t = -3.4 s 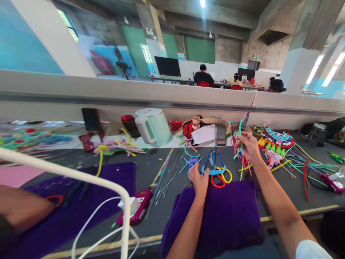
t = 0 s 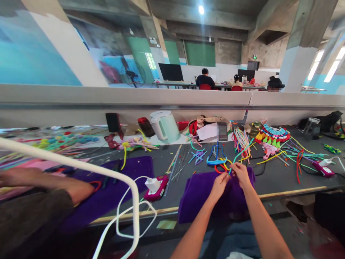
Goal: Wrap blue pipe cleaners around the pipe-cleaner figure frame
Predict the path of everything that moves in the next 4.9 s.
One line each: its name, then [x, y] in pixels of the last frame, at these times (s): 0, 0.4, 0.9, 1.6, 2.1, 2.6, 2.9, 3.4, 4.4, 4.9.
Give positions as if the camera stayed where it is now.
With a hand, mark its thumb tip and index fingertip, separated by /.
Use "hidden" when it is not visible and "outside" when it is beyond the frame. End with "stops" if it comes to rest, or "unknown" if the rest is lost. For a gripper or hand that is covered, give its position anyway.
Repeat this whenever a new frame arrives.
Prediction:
short light-blue pipe cleaner: [233, 163] [233, 169] [225, 155] [221, 156] [223, 154] [218, 154] stops
teal pipe cleaner: [243, 151] [243, 146] [247, 140] [249, 127] hidden hidden hidden hidden hidden hidden
left hand: [230, 175]/[229, 180] [225, 181]/[225, 186] [219, 170]/[220, 174] [226, 157]/[228, 156] [223, 155]/[224, 153] [221, 154]/[217, 146] [222, 155]/[218, 147] [221, 156]/[219, 148] stops
right hand: [232, 164]/[232, 167] [244, 151]/[245, 153] [248, 144]/[248, 146] [247, 138]/[249, 143] [243, 137]/[244, 139] [236, 132]/[238, 132] [239, 132]/[240, 131] [241, 143]/[239, 143] [238, 141]/[237, 142] unknown

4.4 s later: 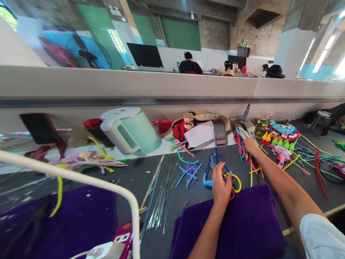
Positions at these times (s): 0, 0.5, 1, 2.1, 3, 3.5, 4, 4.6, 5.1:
long light-blue pipe cleaner: hidden hidden hidden hidden hidden hidden [260, 129] [255, 152] [284, 129]

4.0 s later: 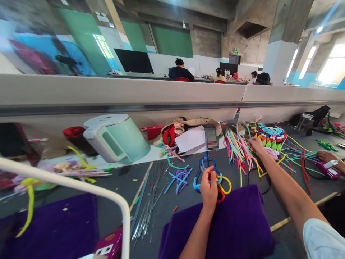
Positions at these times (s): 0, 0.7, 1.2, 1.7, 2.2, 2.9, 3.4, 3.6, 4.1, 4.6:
long light-blue pipe cleaner: [249, 132] [245, 154] [267, 131] [241, 125] [229, 166] [225, 165] [244, 143] [253, 132] [226, 166] [274, 176]
yellow pipe cleaner: hidden [241, 175] [241, 175] [241, 175] [241, 175] [240, 175] [257, 160] [265, 153] hidden hidden
right hand: [249, 141]/[249, 142] [251, 164]/[256, 167] [275, 146]/[282, 151] [247, 136]/[250, 140] [243, 176]/[245, 178] [240, 173]/[242, 175] unknown

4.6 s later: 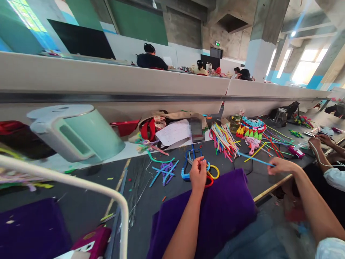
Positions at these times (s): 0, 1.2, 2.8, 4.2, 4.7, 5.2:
long light-blue pipe cleaner: [256, 159] [230, 171] [231, 156] hidden hidden [272, 176]
yellow pipe cleaner: hidden [223, 160] [221, 147] hidden hidden hidden
left hand: [205, 160]/[205, 159] [226, 170]/[228, 173] [223, 167]/[225, 177] [218, 163]/[220, 171] [209, 161]/[213, 166] [190, 159]/[192, 159]
right hand: [269, 172]/[271, 175] [225, 158]/[224, 155] [222, 153]/[221, 158] [236, 135]/[234, 134] [238, 136]/[236, 135] [282, 172]/[287, 173]

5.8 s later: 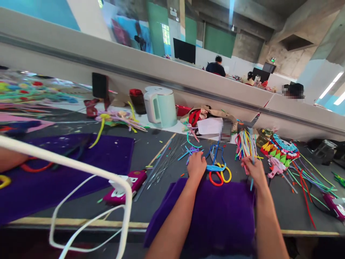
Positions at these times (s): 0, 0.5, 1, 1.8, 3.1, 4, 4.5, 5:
blue pipe-cleaner figure frame: [216, 158] [219, 152] [225, 146] [217, 143] [216, 143] [223, 146] [223, 148] [219, 147]
long light-blue pipe cleaner: [253, 171] [230, 149] [239, 158] [242, 138] [252, 153] [240, 153] stops
left hand: [203, 157]/[204, 154] [207, 154]/[208, 151] [217, 159]/[219, 155] [216, 157]/[216, 152] [214, 156]/[212, 152] [218, 160]/[218, 153] [219, 160]/[218, 155] [215, 157]/[213, 153]
right hand: [244, 159]/[243, 161] [228, 157]/[228, 155] [239, 150]/[236, 150] [242, 152]/[241, 147] [259, 154]/[255, 158] [243, 152]/[241, 153] [235, 154]/[235, 154] [233, 154]/[232, 155]

